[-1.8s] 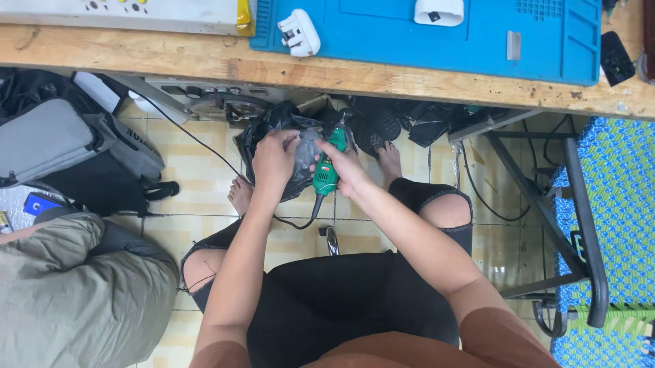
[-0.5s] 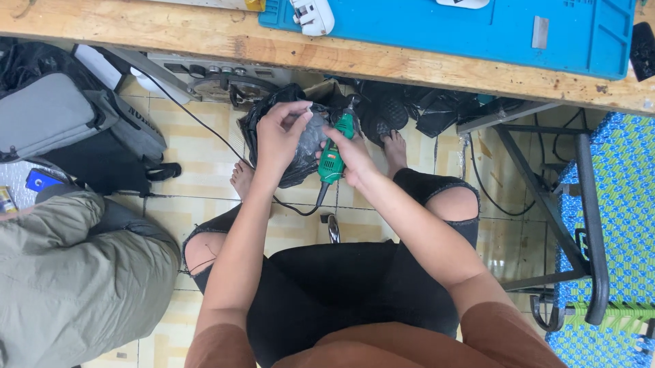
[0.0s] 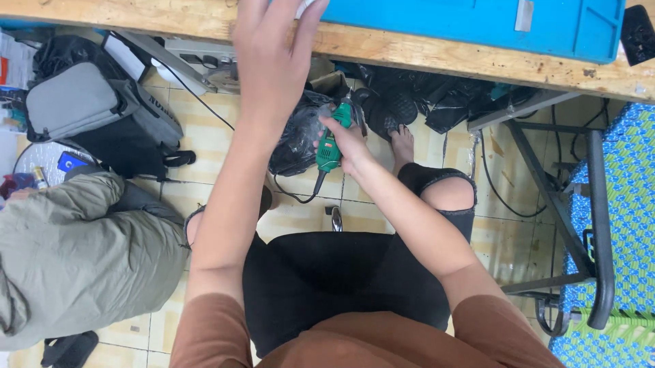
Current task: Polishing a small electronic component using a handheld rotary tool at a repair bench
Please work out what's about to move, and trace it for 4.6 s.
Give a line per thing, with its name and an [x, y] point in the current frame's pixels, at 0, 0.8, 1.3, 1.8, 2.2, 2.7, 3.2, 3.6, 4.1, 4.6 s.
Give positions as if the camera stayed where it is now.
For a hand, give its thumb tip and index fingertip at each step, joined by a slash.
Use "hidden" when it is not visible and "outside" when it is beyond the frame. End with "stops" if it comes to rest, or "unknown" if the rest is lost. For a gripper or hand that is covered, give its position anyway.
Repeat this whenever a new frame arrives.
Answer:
green rotary tool: [334, 138] [330, 142] [331, 133] [318, 137] [322, 133] [326, 129] stops
small white component: [303, 95] [298, 98] [298, 88] [292, 92] [289, 90] [286, 88] [300, 92] hidden hidden hidden
right hand: [320, 117]/[323, 123] [315, 119]/[320, 124] [315, 112]/[325, 113] [301, 117]/[309, 119] [303, 117]/[315, 118] [305, 120]/[319, 114] [306, 121]/[324, 113] [304, 128]/[320, 116] stops

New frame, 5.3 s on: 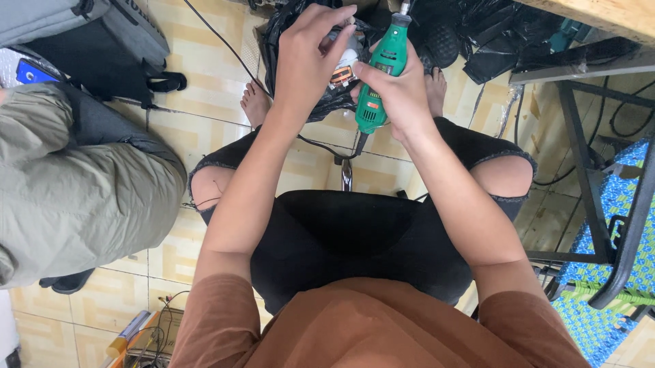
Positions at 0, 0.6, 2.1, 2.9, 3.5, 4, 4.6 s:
white rounded earbud case lid: [349, 56] [351, 56] [350, 51] [344, 51] [344, 48] [343, 48] [344, 42]
left hand: [351, 28]/[354, 10] [356, 30]/[361, 12] [358, 31]/[356, 14] [360, 31]/[357, 17] [358, 30]/[355, 16] [365, 33]/[360, 18] [350, 22]/[345, 9]

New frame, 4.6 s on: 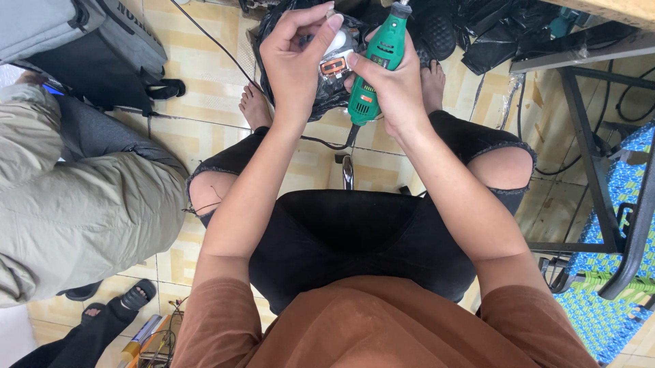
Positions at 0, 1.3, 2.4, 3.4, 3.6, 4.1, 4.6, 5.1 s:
green rotary tool: [379, 65] [378, 70] [395, 54] [395, 55] [394, 55] [371, 75] [365, 81] [370, 82]
white earbud case insert with copper part: [334, 66] [341, 63] [357, 44] [352, 47] [350, 49] [330, 71] [327, 81] [323, 77]
small white component: [332, 13] hidden hidden [338, 29] [333, 23] [337, 23] [331, 22] [325, 20]
right hand: [348, 55]/[371, 42] [354, 54]/[370, 40] [367, 38]/[390, 27] [366, 39]/[390, 29] [363, 40]/[387, 30] [338, 64]/[365, 52] [332, 76]/[358, 63] [350, 64]/[365, 49]

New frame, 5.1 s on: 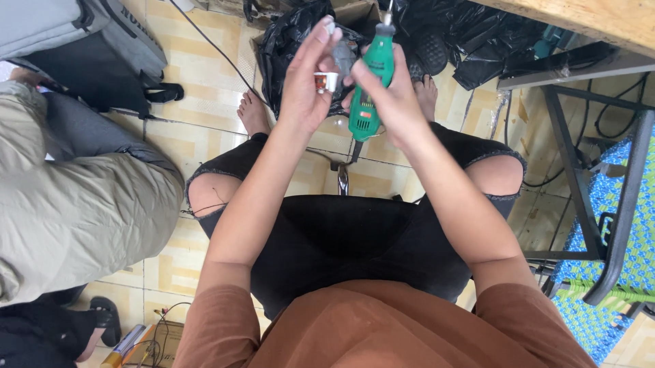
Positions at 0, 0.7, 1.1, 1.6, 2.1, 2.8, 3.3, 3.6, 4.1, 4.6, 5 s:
green rotary tool: [372, 86] [368, 101] [362, 114] [360, 119] [360, 117] [361, 119] [360, 120] [375, 130] stops
white earbud case insert with copper part: [325, 82] [312, 89] [310, 97] [312, 101] [311, 102] [317, 109] [317, 108] [320, 113] [321, 113] [323, 114] [326, 117]
small white component: [330, 28] [318, 33] [321, 42] [323, 45] [319, 44] [326, 50] [328, 49] [338, 65] stops
left hand: [325, 35]/[329, 19] [311, 38]/[318, 20] [313, 44]/[324, 35] [315, 46]/[326, 38] [312, 45]/[323, 36] [324, 60]/[326, 40] [325, 62]/[329, 42] [335, 70]/[339, 52] [338, 68]/[343, 51] stops
right hand: [353, 68]/[367, 56] [360, 133]/[363, 50] [357, 151]/[353, 64] [356, 154]/[345, 72] [356, 151]/[348, 69] [353, 157]/[348, 69] [357, 150]/[342, 82] [365, 122]/[345, 101] [368, 116]/[341, 74] [366, 119]/[338, 77] [364, 120]/[335, 76]

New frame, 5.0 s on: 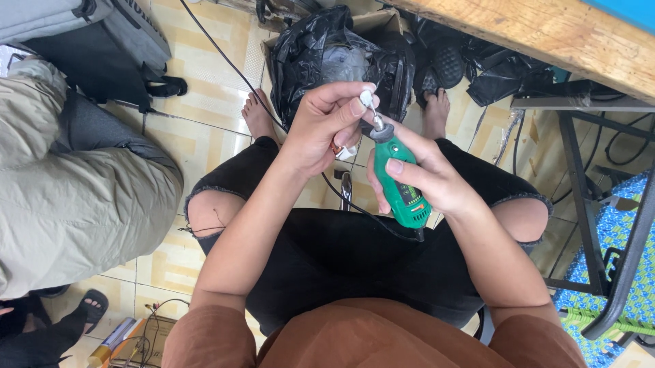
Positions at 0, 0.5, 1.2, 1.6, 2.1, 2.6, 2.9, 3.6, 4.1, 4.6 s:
small white component: [366, 98] [366, 101] [366, 109] stops
left hand: [362, 105]/[371, 87] [362, 106]/[371, 89] [363, 116]/[369, 99] stops

